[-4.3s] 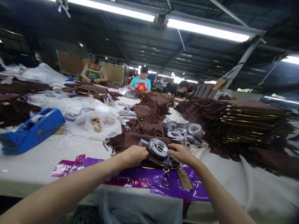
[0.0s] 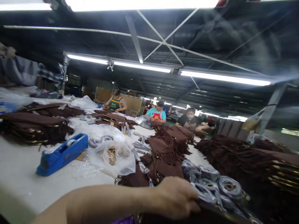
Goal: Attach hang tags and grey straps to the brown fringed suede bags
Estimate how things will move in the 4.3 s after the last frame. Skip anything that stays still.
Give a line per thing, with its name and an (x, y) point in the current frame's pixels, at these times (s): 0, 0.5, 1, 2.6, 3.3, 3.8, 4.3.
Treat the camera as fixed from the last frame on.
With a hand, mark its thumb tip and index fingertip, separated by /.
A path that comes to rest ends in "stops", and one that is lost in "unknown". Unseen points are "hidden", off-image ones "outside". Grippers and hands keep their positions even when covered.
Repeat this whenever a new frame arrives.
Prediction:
brown fringed suede bag: (201, 215) (117, 114) (114, 118) stops
brown fringed suede bag: (136, 179) (136, 179) (144, 185) (167, 190) outside outside outside
left hand: (192, 202)/(186, 200) (140, 135)/(142, 140) (147, 178)/(155, 181) unknown

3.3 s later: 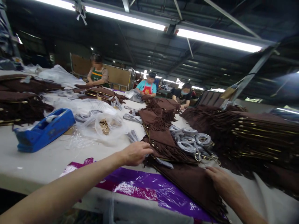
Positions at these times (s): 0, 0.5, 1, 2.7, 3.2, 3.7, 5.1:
brown fringed suede bag: (189, 180) (189, 173) (196, 184) (199, 180) stops
brown cardboard hang tag: hidden hidden hidden (104, 132) (103, 131) (114, 164) hidden
left hand: (143, 156)/(150, 152) (151, 143)/(150, 143) (147, 152)/(154, 150) (101, 125)/(105, 126) (104, 124)/(105, 125) (136, 135)/(134, 135) (167, 220)/(166, 212)
right hand: (213, 177)/(202, 177) (179, 178)/(171, 175) (202, 201)/(193, 194) unknown

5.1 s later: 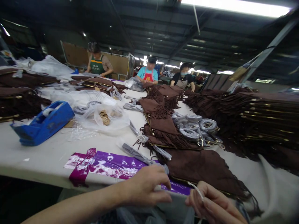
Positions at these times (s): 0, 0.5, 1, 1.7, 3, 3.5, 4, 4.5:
brown cardboard hang tag: hidden (189, 209) (190, 210) (192, 198) (188, 190) stops
left hand: (170, 202)/(169, 195) (160, 169)/(157, 169) (154, 166)/(159, 168) (162, 167)/(162, 171) (162, 164)/(162, 168) (162, 163)/(161, 167) (163, 163)/(159, 166) (164, 162)/(161, 165)

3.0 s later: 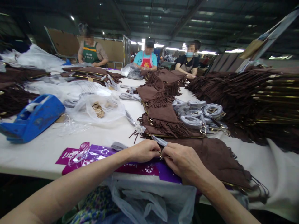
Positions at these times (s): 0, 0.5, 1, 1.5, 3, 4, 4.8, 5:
brown cardboard hang tag: (187, 180) (186, 179) (186, 179) (186, 179) (180, 184) (181, 179) (183, 179) (183, 180)
left hand: (160, 155)/(160, 159) (159, 154)/(159, 158) (160, 154)/(157, 157) (161, 153)/(159, 156) (161, 153)/(159, 156) (163, 152)/(164, 148) (158, 154)/(157, 161) (158, 155)/(159, 160)
right hand: (167, 155)/(165, 158) (166, 155)/(164, 158) (164, 154)/(164, 158) (167, 152)/(167, 153) (162, 150)/(169, 155) (160, 155)/(163, 157) (162, 154)/(166, 156) (163, 153)/(164, 154)

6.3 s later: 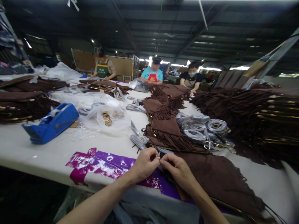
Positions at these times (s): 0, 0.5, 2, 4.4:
brown cardboard hang tag: (183, 191) (175, 185) hidden (120, 175)
left hand: (158, 160)/(158, 161) (155, 160)/(153, 157) (136, 158)/(139, 157) (104, 155)/(99, 164)
right hand: (161, 161)/(163, 167) (163, 159)/(162, 161) (169, 156)/(164, 157) (125, 180)/(124, 169)

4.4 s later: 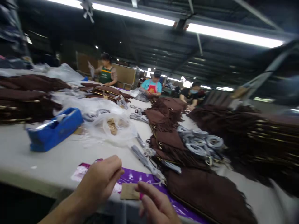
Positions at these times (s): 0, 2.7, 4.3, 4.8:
left hand: (122, 168)/(117, 177) outside outside outside

